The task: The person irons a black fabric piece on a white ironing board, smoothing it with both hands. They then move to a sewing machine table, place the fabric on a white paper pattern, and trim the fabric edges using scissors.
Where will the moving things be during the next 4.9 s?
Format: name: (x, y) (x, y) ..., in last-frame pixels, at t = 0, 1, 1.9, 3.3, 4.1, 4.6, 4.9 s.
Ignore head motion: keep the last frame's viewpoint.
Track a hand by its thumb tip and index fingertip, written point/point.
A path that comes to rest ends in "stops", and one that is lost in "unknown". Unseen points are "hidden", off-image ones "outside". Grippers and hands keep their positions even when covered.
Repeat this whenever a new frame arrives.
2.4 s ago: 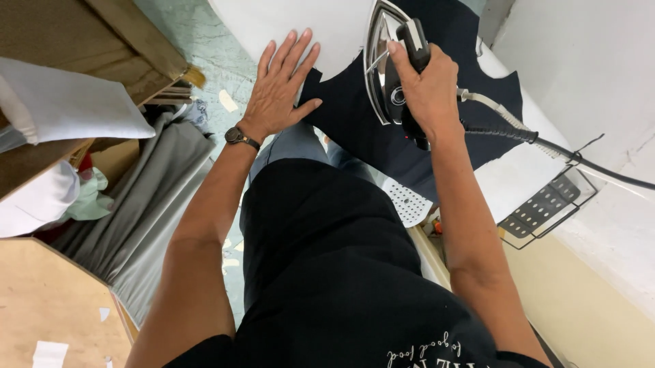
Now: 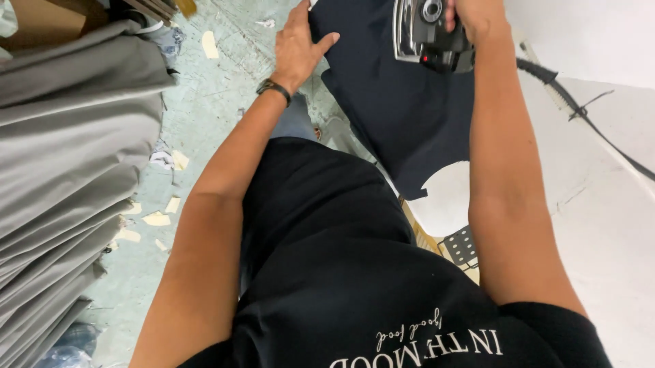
black and silver steam iron: (430, 22) (426, 116) (453, 45) (438, 139) (435, 24) (437, 41) (439, 50)
black fabric piece: (404, 87) (402, 68) (399, 65) (391, 77) (383, 74) stops
left hand: (336, 32)/outside (333, 30)/(312, 27) (332, 33)/(311, 30) (306, 72)/(292, 71) (302, 123)/(280, 99) (298, 127)/(288, 115) (295, 118)/(288, 105)
right hand: outside/(451, 13) (435, 84)/(447, 116) (467, 3)/(470, 39) (439, 120)/(444, 137) outside unknown

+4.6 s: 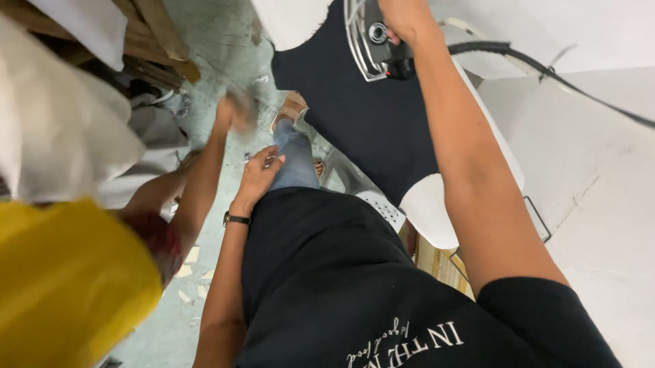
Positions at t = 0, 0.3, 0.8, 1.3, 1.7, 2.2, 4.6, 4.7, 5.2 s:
black and silver steam iron: (384, 55) (387, 63) (393, 77) (390, 106) (371, 39) (390, 133) (436, 125) (441, 117) (482, 108)
black fabric piece: (358, 97) (358, 97) (358, 97) (361, 86) (363, 81) stops
left hand: (284, 155)/(276, 147) (281, 147)/(274, 138) (278, 122)/(274, 110) (290, 70)/(292, 73) (266, 33)/(270, 34) (331, 22)/(340, 15) outside (387, 5)/outside (368, 18)/outside

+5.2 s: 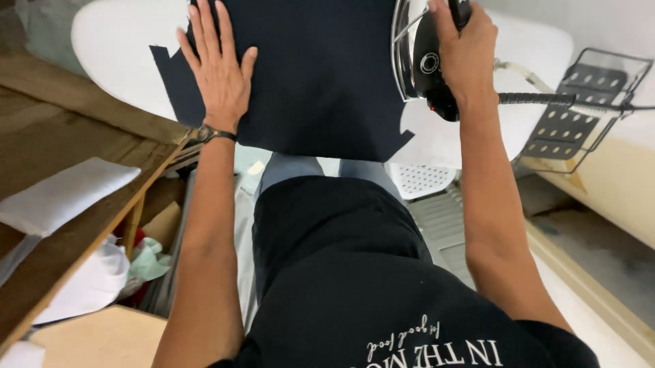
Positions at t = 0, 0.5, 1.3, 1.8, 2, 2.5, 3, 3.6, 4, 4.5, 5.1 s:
black and silver steam iron: (430, 53) (509, 124) (583, 151) (589, 145) (587, 151) (594, 155) stops
black fabric piece: (312, 61) (312, 61) (312, 61) (312, 61) (312, 61) (312, 61) (312, 61) (313, 75) (377, 73) (410, 119) (490, 133)
left hand: (258, 47)/(221, 9) (384, 143)/(384, 117) (383, 156)/(388, 133) (380, 155)/(386, 138) (378, 154)/(386, 138) (381, 153)/(387, 136) (375, 152)/(386, 131) (396, 136)/(405, 127) (324, 237)/(352, 186) (320, 180)/(335, 151) (447, 178)/(447, 148)
right hand: outside/(457, 32) (517, 80)/(516, 96) (591, 117)/(602, 129) (591, 115)/(607, 123) (607, 119)/(621, 129) (574, 175)/(622, 145) (559, 167)/(621, 143) (529, 168)/(557, 157) (442, 101)/(435, 98) (504, 163)/(510, 129) (634, 191)/outside

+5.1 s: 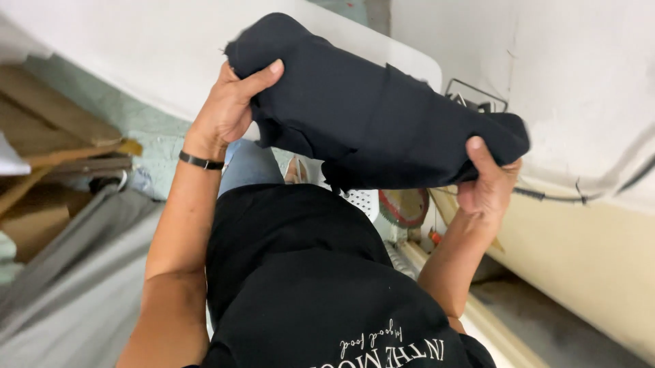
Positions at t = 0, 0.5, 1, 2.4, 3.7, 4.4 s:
black fabric piece: (374, 121) (327, 15) (290, 96) outside outside outside
left hand: (280, 67)/(286, 48) outside (282, 28)/(291, 32) (379, 323)/(390, 326) outside outside
right hand: (474, 140)/(493, 126) (478, 194)/(490, 192) (371, 270)/(399, 264) outside outside outside

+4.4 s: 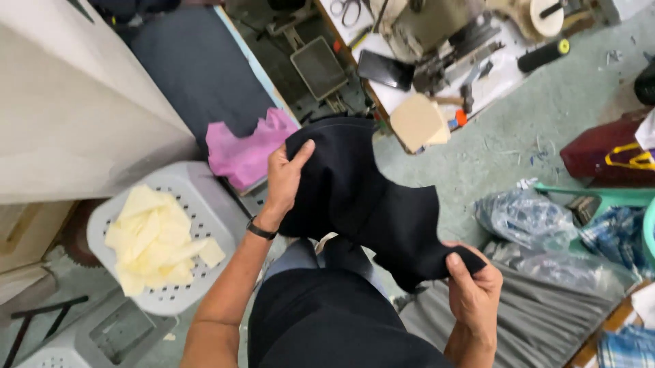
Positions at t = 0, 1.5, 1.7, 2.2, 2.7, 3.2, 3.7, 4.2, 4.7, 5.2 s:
black fabric piece: (368, 204) outside outside outside outside outside outside outside outside outside
left hand: (311, 143)/(314, 137) outside outside outside outside outside outside outside outside unknown
right hand: (453, 257)/(447, 246) outside outside outside outside outside outside outside outside outside

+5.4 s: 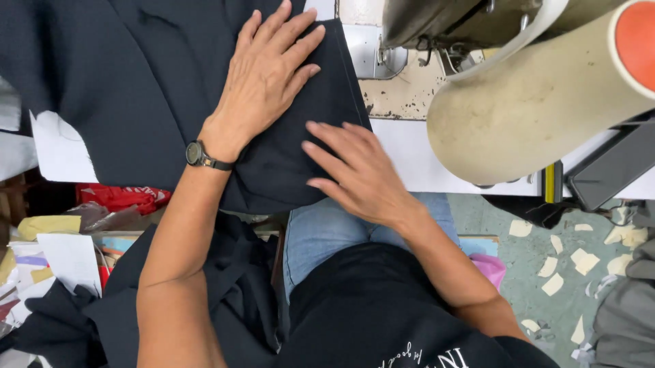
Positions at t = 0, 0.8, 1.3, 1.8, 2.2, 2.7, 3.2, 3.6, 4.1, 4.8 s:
black fabric piece: (194, 97) (186, 61) (200, 80) (206, 100) (208, 114) (213, 112) (211, 118) (211, 120) (212, 129) (207, 128)
left hand: (313, 63)/(323, 29) (353, 163)/(354, 150) (357, 146)/(350, 150) (349, 147)/(351, 146) (339, 157)/(348, 151) (358, 158)/(353, 157) (343, 146)/(355, 159) (323, 123)/(340, 117) (352, 145)/(347, 112) (318, 84)/(293, 34)
right hand: (309, 181)/(306, 148) (368, 173)/(365, 156) (381, 165)/(380, 157) (377, 166)/(374, 161) (385, 168)/(369, 161) (387, 166)/(368, 158) (393, 166)/(372, 163) (401, 168)/(369, 161) (394, 171)/(374, 160) (370, 167)/(362, 156)

